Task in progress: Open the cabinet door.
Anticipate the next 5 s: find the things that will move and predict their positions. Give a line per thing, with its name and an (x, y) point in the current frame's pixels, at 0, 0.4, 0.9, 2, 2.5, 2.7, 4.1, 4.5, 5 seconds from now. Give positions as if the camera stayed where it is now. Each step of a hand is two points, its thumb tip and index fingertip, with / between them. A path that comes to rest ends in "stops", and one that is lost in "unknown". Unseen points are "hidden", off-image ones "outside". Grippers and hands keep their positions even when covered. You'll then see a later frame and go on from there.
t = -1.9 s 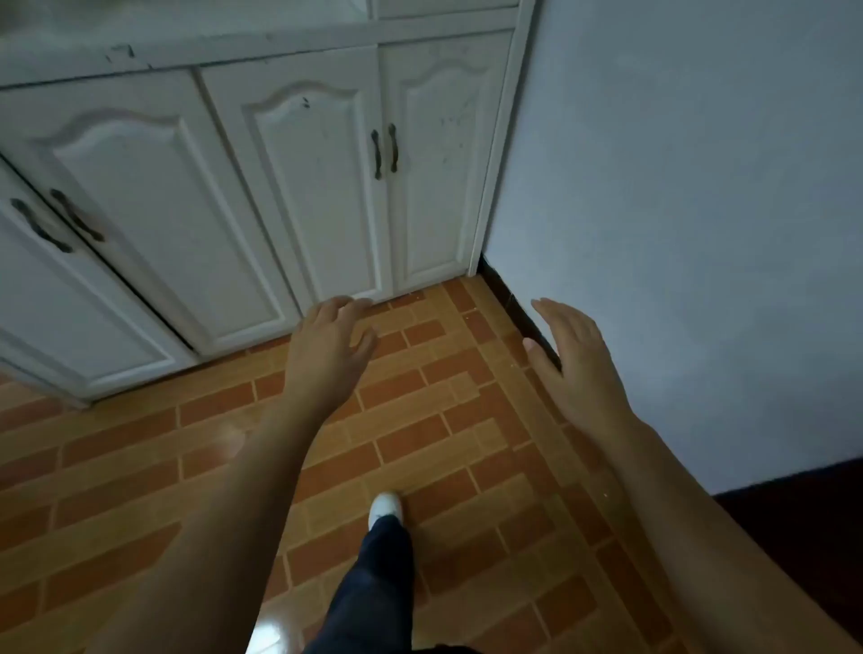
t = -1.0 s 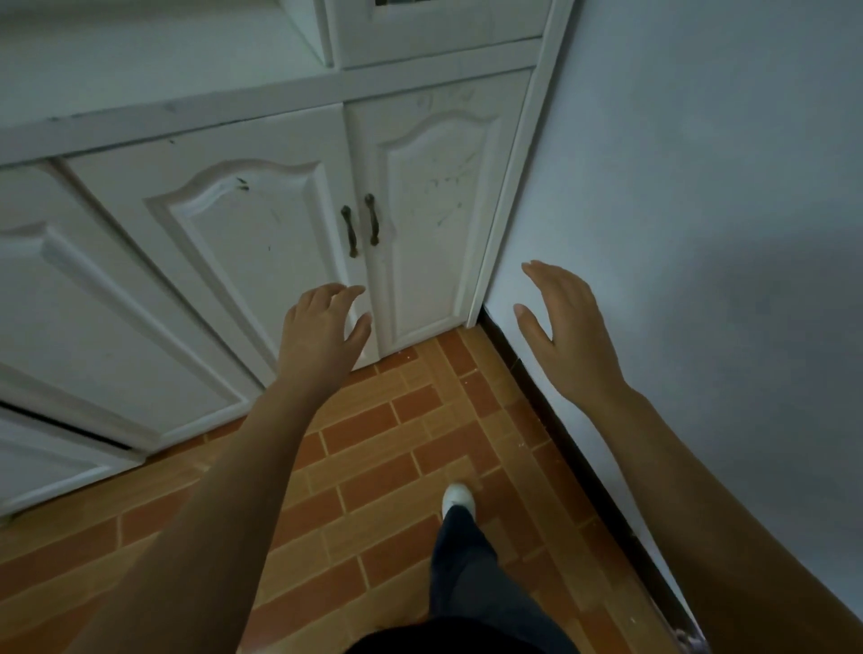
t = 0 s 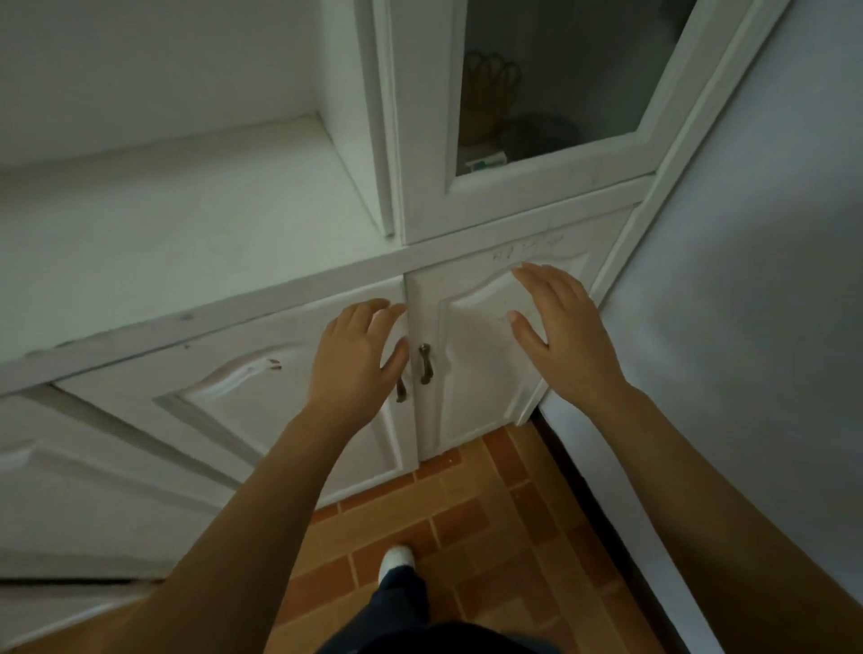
white cabinet door with glass pane: (553, 88) (553, 88) (553, 88) outside outside outside outside outside outside
left hand: (406, 335)/(398, 311) (406, 306)/(404, 279) (380, 200)/(370, 166) (374, 130)/(338, 42) (373, 132)/(343, 48) (374, 135)/(345, 50) (373, 137)/(347, 66) (396, 173)/(372, 100) (547, 249)/(553, 189)
right hand: (513, 311)/(516, 270) (501, 297)/(510, 255) (514, 187)/(529, 132) outside outside outside outside (478, 20)/outside (665, 70)/outside

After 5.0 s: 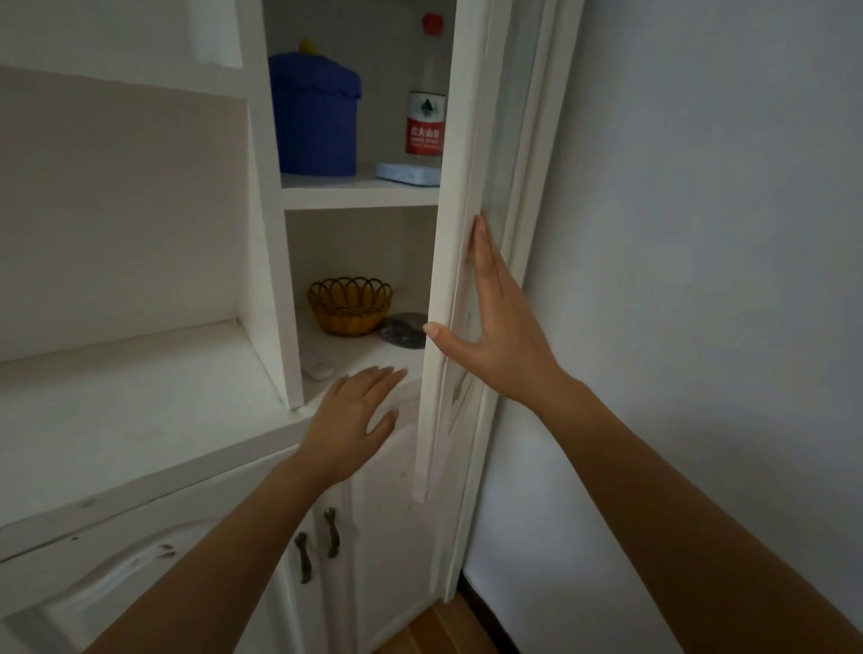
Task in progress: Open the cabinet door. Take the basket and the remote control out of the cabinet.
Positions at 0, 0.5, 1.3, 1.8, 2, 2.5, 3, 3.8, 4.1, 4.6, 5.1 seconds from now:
white cabinet door with glass pane: (488, 182) (559, 193) (646, 191) (654, 180) (656, 182) (658, 190) stops
left hand: (398, 408)/(402, 368) (488, 431)/(498, 381) (591, 407)/(607, 343) (626, 384)/(658, 327) (614, 382)/(651, 329) (589, 336)/(598, 303) (397, 356)/(399, 330) (387, 317)/(389, 299) (384, 314)/(385, 294) (361, 322)/(358, 293) (362, 320)/(358, 304)
right hand: (418, 321)/(480, 215) (534, 334)/(583, 243) (708, 343)/(751, 273) (746, 337)/(773, 281) (747, 335)/(775, 282) (695, 316)/(704, 282) (514, 341)/(510, 299) (485, 302)/(484, 272) (475, 286)/(476, 260) (458, 290)/(456, 271) (429, 356)/(422, 340)

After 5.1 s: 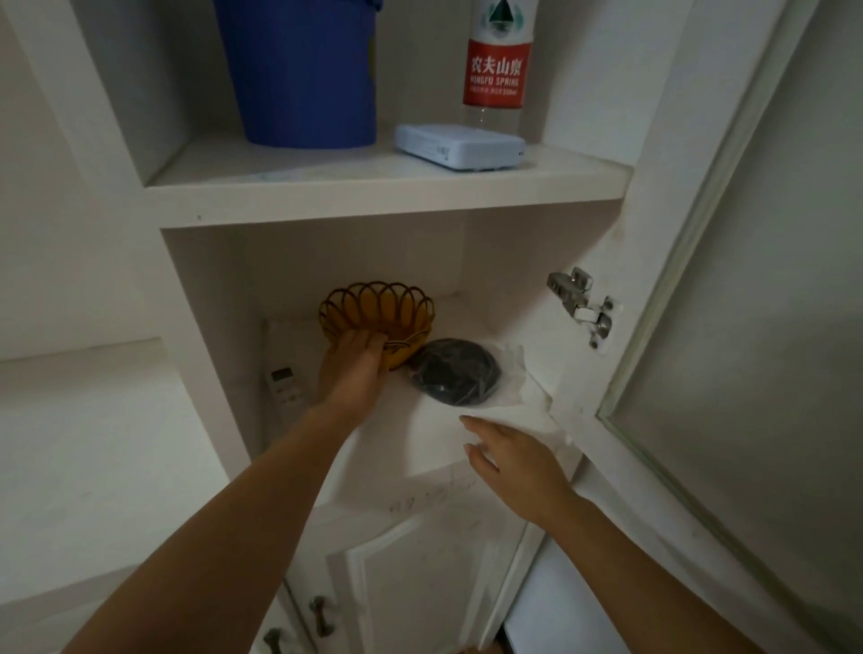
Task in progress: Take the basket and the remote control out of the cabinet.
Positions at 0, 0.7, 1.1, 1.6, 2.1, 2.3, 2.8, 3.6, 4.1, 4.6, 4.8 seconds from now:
yellow woven basket: (378, 322) (374, 314) (360, 348) (361, 376) (364, 354) (366, 343) (349, 339) (360, 365) (378, 447) (328, 638) outside
pale blue rectangular device (remote control): (460, 146) (460, 146) (460, 146) (460, 146) (460, 146) (460, 146) (440, 139) (516, 98) (555, 354) (580, 547) outside
left hand: (382, 358)/(381, 332) (387, 357)/(384, 349) (378, 403)/(375, 385) (379, 434)/(372, 414) (385, 417)/(380, 398) (386, 409)/(382, 386) (370, 406)/(364, 386) (382, 434)/(375, 403) (395, 528)/(385, 494) outside outside
right hand: (465, 439)/(461, 406) (460, 443)/(450, 417) (461, 451)/(455, 434) (499, 442)/(488, 426) (533, 243)/(526, 189) (495, 164)/(512, 100) (414, 152)/(479, 93) (491, 139)/(587, 33) (536, 411)/(606, 325) (582, 636)/(627, 513) outside

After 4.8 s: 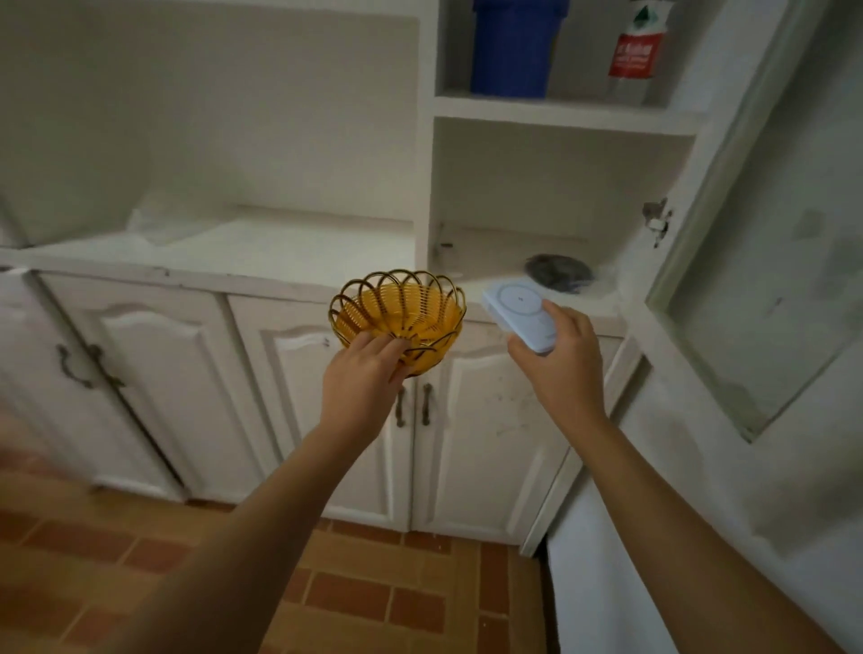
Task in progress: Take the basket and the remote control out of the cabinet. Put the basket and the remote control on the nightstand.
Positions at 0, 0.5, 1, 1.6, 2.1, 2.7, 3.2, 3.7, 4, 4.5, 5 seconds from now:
yellow woven basket: (398, 320) (10, 442) outside hidden hidden hidden hidden hidden hidden hidden hidden
pale blue rectangular device (remote control): (522, 314) (245, 386) outside hidden hidden hidden hidden hidden hidden hidden hidden
left hand: (405, 371)/(402, 352) (31, 531)/(5, 502) unknown
right hand: (510, 335)/(545, 295) (231, 415)/(265, 363) outside unknown

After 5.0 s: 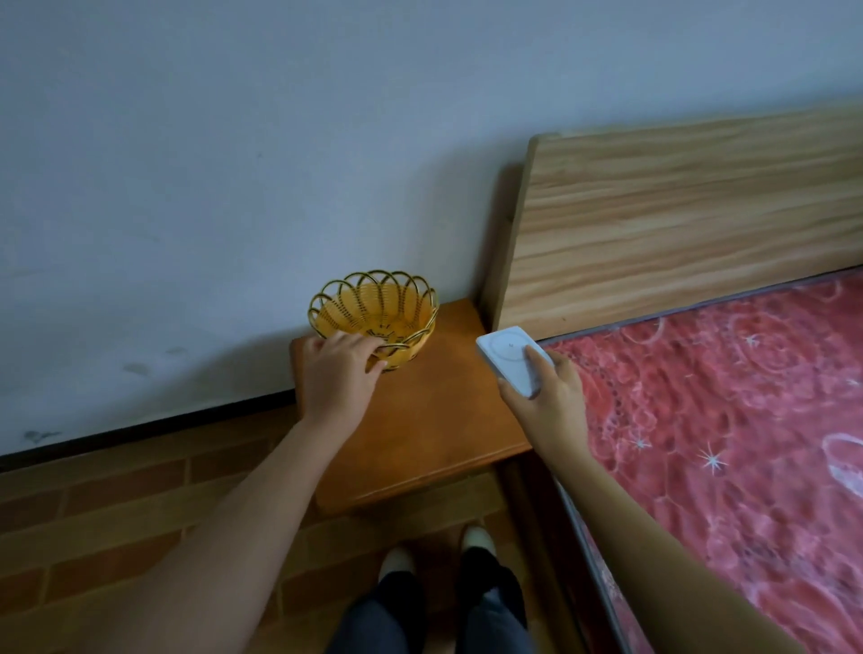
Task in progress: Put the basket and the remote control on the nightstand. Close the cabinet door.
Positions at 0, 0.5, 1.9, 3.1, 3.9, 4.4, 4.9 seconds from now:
yellow woven basket: (374, 317) (416, 319) (410, 339) (411, 338) (389, 375) hidden hidden
pale blue rectangular device (remote control): (514, 359) (511, 335) (469, 344) (465, 336) hidden hidden hidden
left hand: (380, 364)/(375, 343) (416, 362)/(411, 346) (418, 383)/(414, 375) (420, 379)/(414, 370) (201, 424)/(169, 409) unknown
right hand: (501, 382)/(530, 344) (507, 354)/(522, 327) (464, 359)/(481, 335) (463, 357)/(478, 328) (307, 329)/(285, 293) unknown

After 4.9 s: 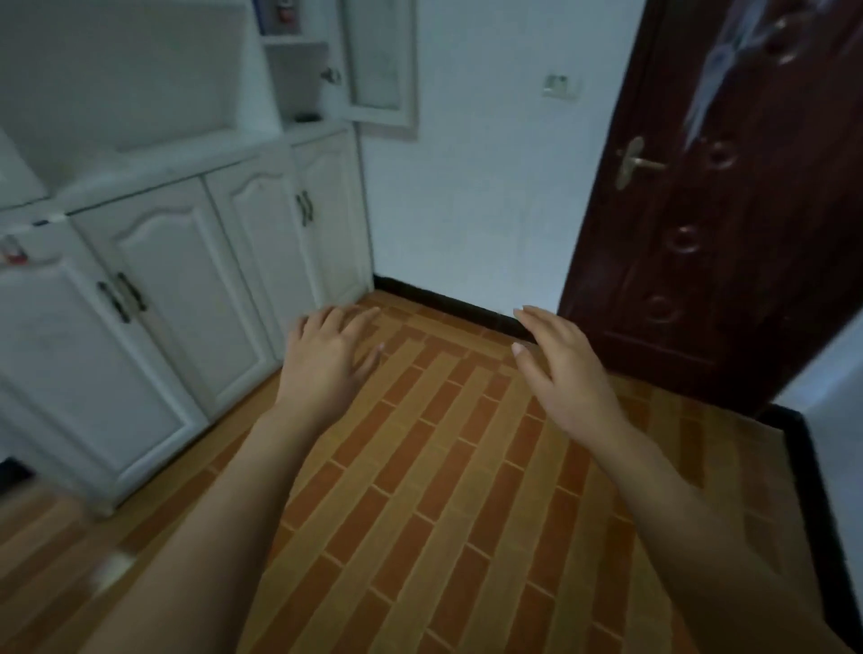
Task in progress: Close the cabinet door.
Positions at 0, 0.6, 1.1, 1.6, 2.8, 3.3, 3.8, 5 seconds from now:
left hand: (378, 344)/(369, 312) (375, 262)/(361, 239) (361, 205)/(352, 190) (349, 161)/(344, 150) (355, 116)/(352, 107) (366, 108)/(363, 106) (370, 110)/(367, 98) (389, 139)/(380, 114)
right hand: (513, 341)/(512, 304) (482, 245)/(473, 221) (443, 194)/(437, 177) (411, 154)/(409, 142) (401, 107)/(402, 98) (411, 96)/(414, 87) (411, 74)/(418, 58) (398, 75)/(401, 65)

